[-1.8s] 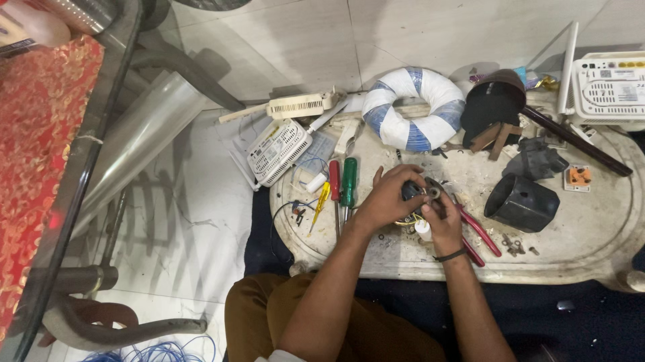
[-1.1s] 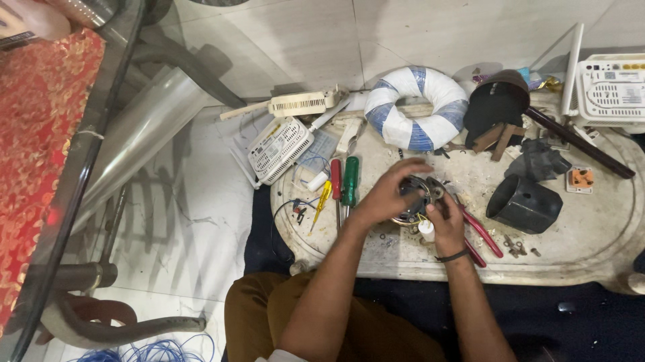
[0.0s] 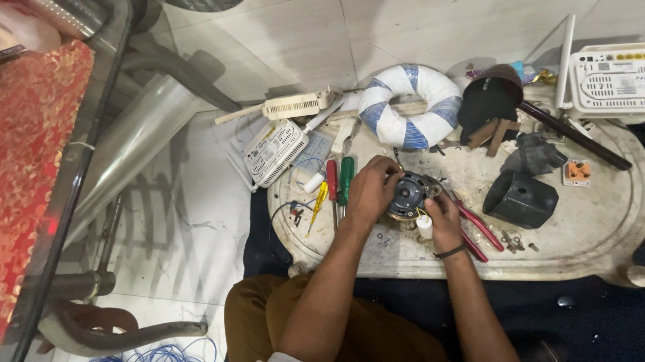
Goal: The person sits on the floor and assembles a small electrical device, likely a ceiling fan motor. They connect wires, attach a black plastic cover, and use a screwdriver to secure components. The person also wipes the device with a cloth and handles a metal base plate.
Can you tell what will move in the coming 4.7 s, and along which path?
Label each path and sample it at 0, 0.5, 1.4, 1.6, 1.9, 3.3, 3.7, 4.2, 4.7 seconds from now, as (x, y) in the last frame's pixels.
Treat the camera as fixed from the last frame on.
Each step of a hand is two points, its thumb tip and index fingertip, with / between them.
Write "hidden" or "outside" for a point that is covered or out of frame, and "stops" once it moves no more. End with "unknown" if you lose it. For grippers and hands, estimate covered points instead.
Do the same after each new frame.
round fan motor with black cover and wired white capacitor: (406, 195) (409, 195) (406, 185) (401, 186) (403, 187) (400, 183) (409, 182) stops
left hand: (401, 174)/(396, 171) (401, 177)/(399, 168) (387, 179)/(407, 199) (390, 179)/(405, 191) (394, 182)/(406, 194) (390, 178)/(405, 187) (408, 182)/(413, 195) stops
right hand: (427, 200)/(424, 186) (430, 198)/(424, 188) (428, 189)/(420, 187) (421, 190)/(417, 186) (413, 202)/(437, 181) (407, 197)/(408, 192) (416, 199)/(422, 195) (415, 200)/(414, 187) (415, 198)/(418, 192)

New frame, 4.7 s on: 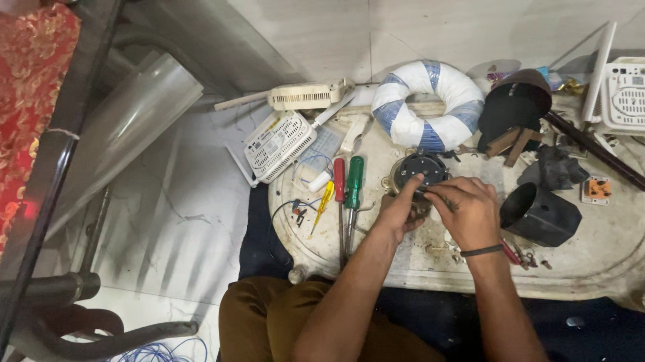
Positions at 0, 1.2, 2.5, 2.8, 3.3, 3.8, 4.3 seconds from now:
left hand: (420, 177)/(422, 192) (413, 171)/(418, 191) (410, 168)/(417, 190) (417, 171)/(420, 187) (419, 173)/(418, 189) (415, 170)/(417, 189) (409, 167)/(416, 187)
right hand: (429, 197)/(433, 190) (421, 193)/(429, 182) (427, 192)/(430, 181) (429, 194)/(428, 179) (431, 193)/(431, 181) (422, 186)/(431, 180) (415, 190)/(431, 187)

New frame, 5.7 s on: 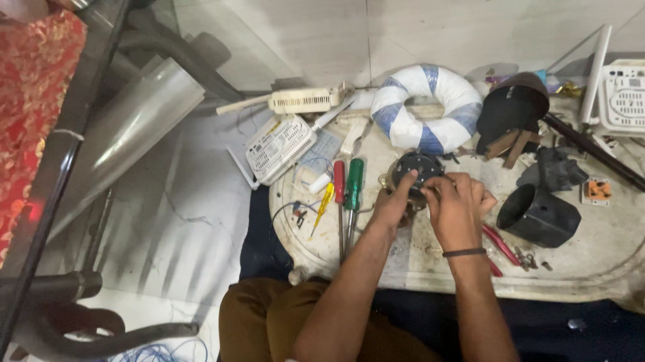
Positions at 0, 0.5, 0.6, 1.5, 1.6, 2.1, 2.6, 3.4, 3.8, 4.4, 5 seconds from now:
left hand: (413, 172)/(412, 185) (412, 172)/(413, 187) (413, 172)/(413, 189) (416, 175)/(417, 191) (415, 174)/(410, 188) (395, 165)/(412, 184) (385, 163)/(398, 188) (405, 172)/(410, 196) (400, 174)/(405, 196) (403, 173)/(409, 198) (403, 175)/(412, 202)
right hand: (422, 191)/(429, 184) (421, 188)/(429, 183) (422, 186)/(430, 183) (424, 183)/(440, 165) (417, 186)/(432, 166) (421, 181)/(426, 166) (412, 186)/(414, 169) (412, 190)/(415, 180) (406, 196)/(410, 189) (404, 190)/(414, 188) (410, 197)/(411, 183)

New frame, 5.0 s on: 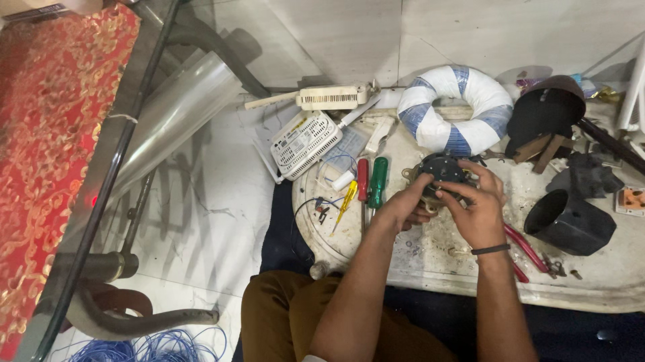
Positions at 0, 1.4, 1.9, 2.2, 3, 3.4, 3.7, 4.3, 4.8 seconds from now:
left hand: (429, 175)/(437, 203) (436, 176)/(443, 206) (433, 174)/(443, 204) (433, 177)/(441, 207) (436, 176)/(441, 197) (405, 158)/(429, 184) (423, 168)/(426, 184) (427, 167)/(429, 191) (433, 172)/(437, 196)
right hand: (439, 197)/(439, 183) (446, 196)/(449, 183) (443, 196)/(450, 183) (445, 194)/(452, 180) (436, 190)/(458, 172) (439, 189)/(458, 172) (445, 194)/(466, 178) (441, 202)/(453, 182) (434, 200)/(435, 185)

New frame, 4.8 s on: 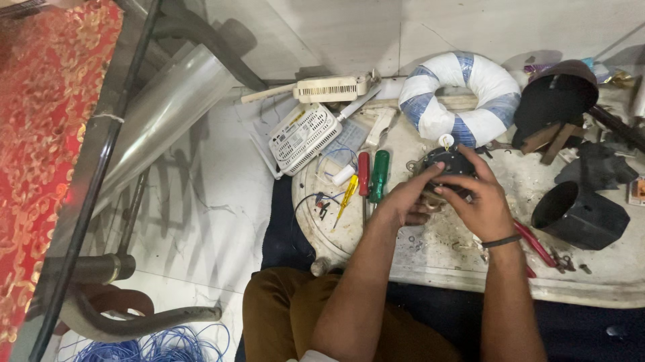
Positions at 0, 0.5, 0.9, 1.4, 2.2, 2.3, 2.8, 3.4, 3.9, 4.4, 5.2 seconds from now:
round fan motor with black cover and wired white capacitor: (446, 174) (446, 172) (442, 170) (449, 176) (453, 187) (453, 187) (452, 190) (454, 190) (448, 181) (444, 178) (451, 179)
left hand: (437, 165)/(441, 190) (440, 167)/(439, 191) (438, 164)/(437, 190) (447, 175)/(431, 189) (451, 188)/(428, 166) (450, 188)/(433, 167) (453, 194)/(440, 166) (454, 192)/(437, 171) (441, 170)/(427, 171) (436, 169)/(436, 178) (433, 157)/(437, 164)
right hand: (438, 195)/(439, 179) (442, 191)/(443, 177) (437, 185)/(445, 174) (454, 173)/(470, 162) (453, 176)/(471, 147) (455, 177)/(471, 147) (453, 174)/(464, 147) (462, 166)/(477, 161) (457, 177)/(464, 151) (452, 187)/(464, 157) (453, 184)/(470, 151)

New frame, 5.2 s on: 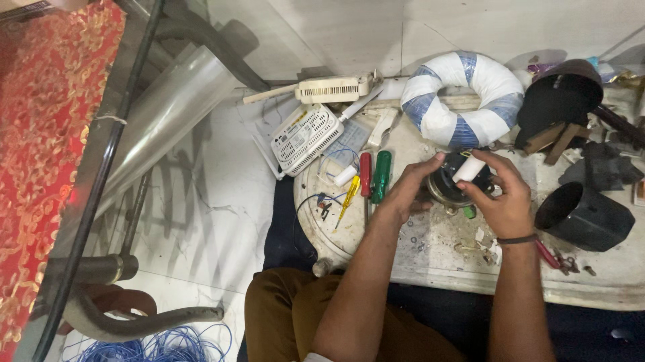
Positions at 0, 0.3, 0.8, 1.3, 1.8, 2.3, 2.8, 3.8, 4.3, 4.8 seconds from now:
round fan motor with black cover and wired white capacitor: (457, 180) (452, 179) (441, 179) (442, 178) (439, 180) stops
left hand: (438, 158)/(442, 165) (441, 159)/(423, 163) (435, 161)/(420, 160) (437, 162)/(419, 162) (430, 158)/(425, 159) stops
right hand: (458, 186)/(475, 152) (450, 186)/(468, 152) (428, 189)/(443, 151) (458, 182)/(470, 149) (457, 182)/(460, 172) (469, 218)/(489, 194) (459, 219)/(472, 203) (477, 217)/(485, 196) (461, 219)/(472, 215) (415, 235)/(416, 226)

